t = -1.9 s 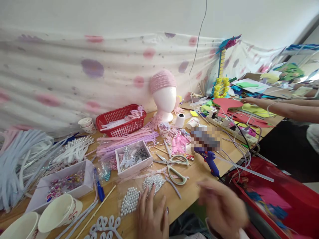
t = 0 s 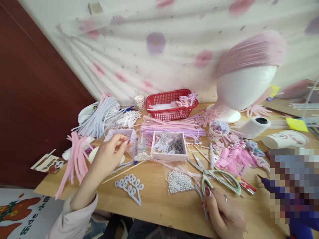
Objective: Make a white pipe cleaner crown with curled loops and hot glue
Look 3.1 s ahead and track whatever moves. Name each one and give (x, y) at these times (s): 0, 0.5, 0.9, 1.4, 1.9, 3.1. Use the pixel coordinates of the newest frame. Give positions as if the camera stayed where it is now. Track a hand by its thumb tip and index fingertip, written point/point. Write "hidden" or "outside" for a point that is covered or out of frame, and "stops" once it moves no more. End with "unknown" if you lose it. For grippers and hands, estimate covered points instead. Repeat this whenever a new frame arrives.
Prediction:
clear bag of larger white pearls: (143, 152) (143, 148) (144, 144) (144, 144) (144, 144) hidden
clear bag of smaller white pearls: (179, 182) (179, 182) (179, 182) (179, 182) (176, 184) (144, 148)
left hand: (126, 144)/(126, 143) (125, 137)/(124, 138) (131, 160)/(130, 153) (162, 166)/(159, 158) (165, 163)/(161, 169) (140, 152)/(134, 147)
right hand: (208, 194)/(208, 211) (207, 193)/(208, 212) (203, 188)/(201, 191) (198, 186)/(194, 183) (199, 187)/(194, 185) (196, 185)/(192, 184)

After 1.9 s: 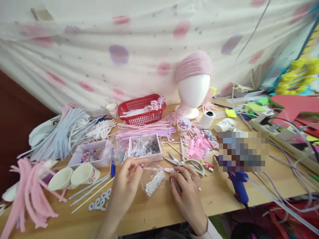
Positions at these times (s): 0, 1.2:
clear bag of smaller white pearls: (154, 183) (119, 156)
left hand: (139, 165)/(137, 172) (114, 162)/(108, 158)

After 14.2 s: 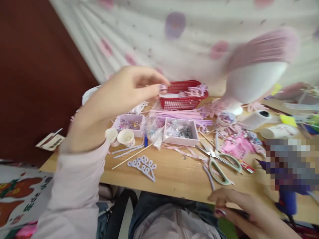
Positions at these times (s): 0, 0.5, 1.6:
white looped pipe cleaner crown: (143, 166) (134, 161) (160, 158)
short straight white pipe cleaner: (128, 152) (128, 152) (159, 168)
left hand: (161, 90)/(169, 89) (124, 154)/(129, 154) (161, 162)/(164, 164)
right hand: (220, 208)/(216, 207) (149, 173)/(151, 164) (179, 170)/(178, 173)

